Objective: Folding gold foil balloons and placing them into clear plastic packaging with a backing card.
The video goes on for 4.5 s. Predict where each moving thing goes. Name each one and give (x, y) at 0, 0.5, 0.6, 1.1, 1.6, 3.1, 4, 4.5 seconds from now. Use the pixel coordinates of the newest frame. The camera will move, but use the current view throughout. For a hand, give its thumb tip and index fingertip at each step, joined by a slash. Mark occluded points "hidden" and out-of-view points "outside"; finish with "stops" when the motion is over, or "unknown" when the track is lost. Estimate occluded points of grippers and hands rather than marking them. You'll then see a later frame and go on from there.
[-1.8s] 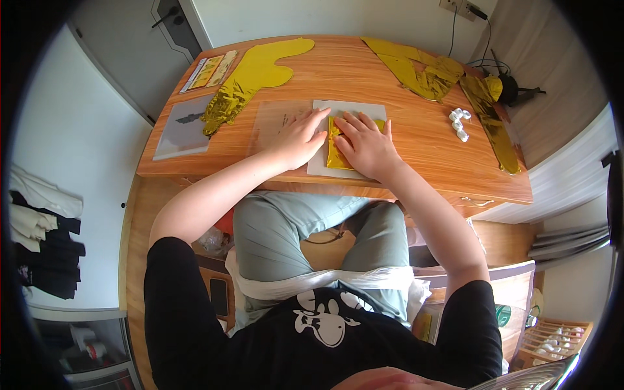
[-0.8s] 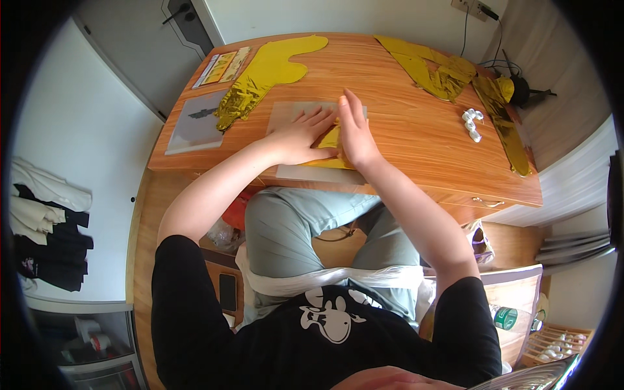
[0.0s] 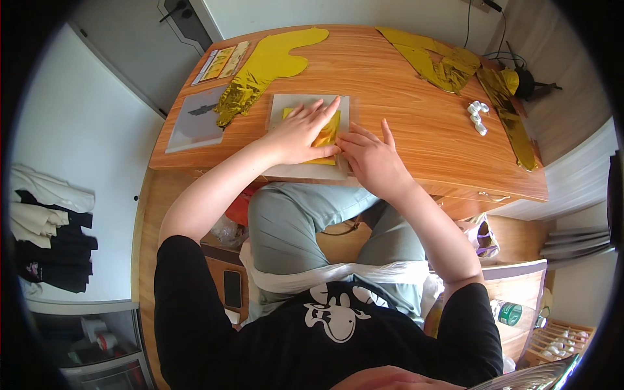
clear package with gold foil balloon and backing card: (312, 136) (306, 141) (310, 149) (347, 188) (356, 214) (346, 223) (342, 225) (345, 217)
thin clear adhesive liner strip: hidden hidden hidden hidden hidden hidden (383, 268) (393, 242)
left hand: (335, 151)/(334, 98) (326, 162)/(336, 118) (327, 174)/(340, 127) (339, 198)/(346, 157) (302, 194)/(309, 193) (299, 198)/(305, 198) (302, 200)/(304, 189) (302, 195)/(306, 183)
right hand: (350, 155)/(342, 141) (342, 168)/(334, 153) (345, 178)/(340, 164) (368, 210)/(360, 204) (397, 234)/(384, 228) (390, 234)/(381, 235) (386, 240)/(386, 236) (389, 233)/(384, 229)

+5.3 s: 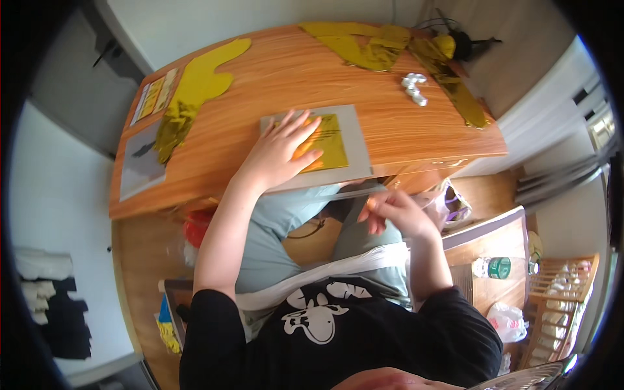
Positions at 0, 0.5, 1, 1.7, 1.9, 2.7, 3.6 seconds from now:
clear package with gold foil balloon and backing card: (316, 144) (322, 143) (314, 139) (304, 133) stops
right hand: (371, 193)/(366, 214) (477, 93)/(481, 92) (480, 86)/(483, 89) (373, 164)/(380, 163) (356, 150)/(364, 154) (326, 193)/(340, 163) (298, 198)/(312, 156)

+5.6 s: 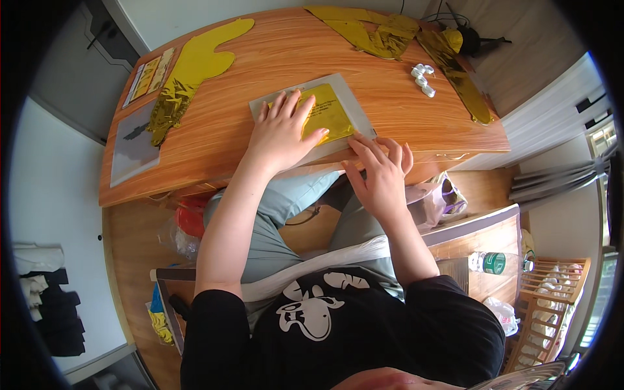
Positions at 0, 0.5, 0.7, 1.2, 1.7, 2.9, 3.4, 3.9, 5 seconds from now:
clear package with gold foil balloon and backing card: (314, 119) (325, 94) (327, 93) (327, 93) (327, 97) (330, 140) (310, 157) (300, 160) (297, 162)
left hand: (318, 130)/(306, 96) (331, 107)/(319, 76) (332, 107)/(320, 76) (332, 106)/(319, 76) (332, 108)/(321, 77) (287, 195)/(294, 163) (274, 213)/(275, 204) (261, 216)/(267, 206) (252, 213)/(253, 199)
right hand: (351, 162)/(356, 142) (304, 152)/(310, 145) (306, 158)/(308, 150) (309, 156)/(312, 153) (330, 260)/(331, 257) (374, 185)/(374, 180) (363, 200)/(361, 190) (357, 197)/(360, 195) (354, 190)/(363, 194)

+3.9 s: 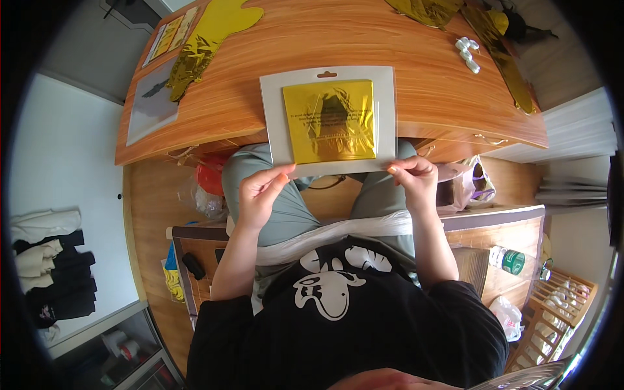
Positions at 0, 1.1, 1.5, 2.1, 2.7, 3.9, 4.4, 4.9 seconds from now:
clear package with gold foil balloon and backing card: (331, 121) (327, 123) (326, 126) (337, 134) (312, 141) (122, 233) (124, 249) (142, 251)
left hand: (283, 178)/(291, 167) (274, 173)/(276, 158) (269, 174)/(275, 162) (259, 169)/(260, 143) (333, 177)/(332, 167) (135, 269)/(127, 261) (136, 287)/(125, 274) (157, 285)/(145, 271)
right hand: (389, 168)/(392, 166) (386, 160)/(396, 165) (389, 159)/(392, 156) (394, 167)/(392, 168) (362, 189)/(362, 188) unknown

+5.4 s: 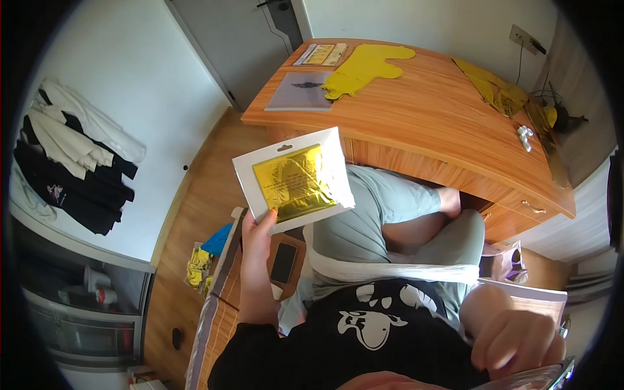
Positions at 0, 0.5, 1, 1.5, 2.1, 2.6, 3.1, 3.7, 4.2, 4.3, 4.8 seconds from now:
clear package with gold foil balloon and backing card: (294, 182) (329, 170) (358, 166) (376, 172) (512, 262) (494, 336) (493, 334) (498, 326) (498, 326) (498, 326) hidden
left hand: (271, 210)/(265, 195) (302, 193)/(298, 179) (334, 181)/(332, 166) (353, 184)/(351, 166) (429, 231)/(435, 218) (410, 221)/(420, 220) (407, 223)/(415, 223) (417, 249)/(429, 234) (373, 225)/(375, 226) (363, 212)/(365, 212) (342, 184)/(347, 178)

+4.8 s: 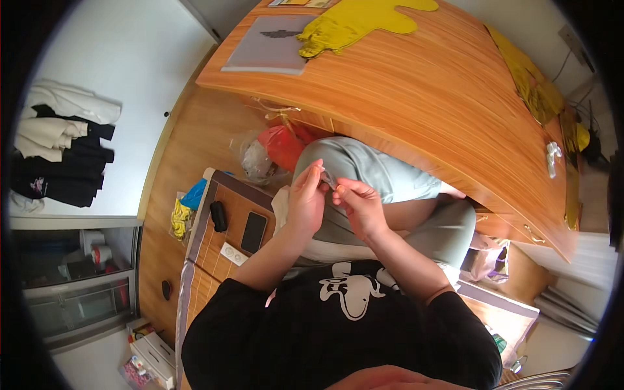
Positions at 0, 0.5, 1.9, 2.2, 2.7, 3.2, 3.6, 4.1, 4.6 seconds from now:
thin clear adhesive liner strip: (328, 178) (317, 141) hidden hidden hidden hidden hidden hidden hidden
left hand: (314, 169)/(322, 161) (302, 146)/(294, 152) (286, 165)/(279, 172) (287, 168)/(279, 172) (282, 169)/(275, 173) (278, 169)/(272, 172) (271, 161)/(272, 163) (355, 129)/(357, 136) (365, 92)/(364, 102)
right hand: (342, 188)/(337, 181) (336, 151)/(336, 146) (288, 153)/(281, 145) (297, 146)/(297, 142) (294, 149)/(297, 144) (293, 132)/(296, 129) (356, 183)/(352, 177) unknown

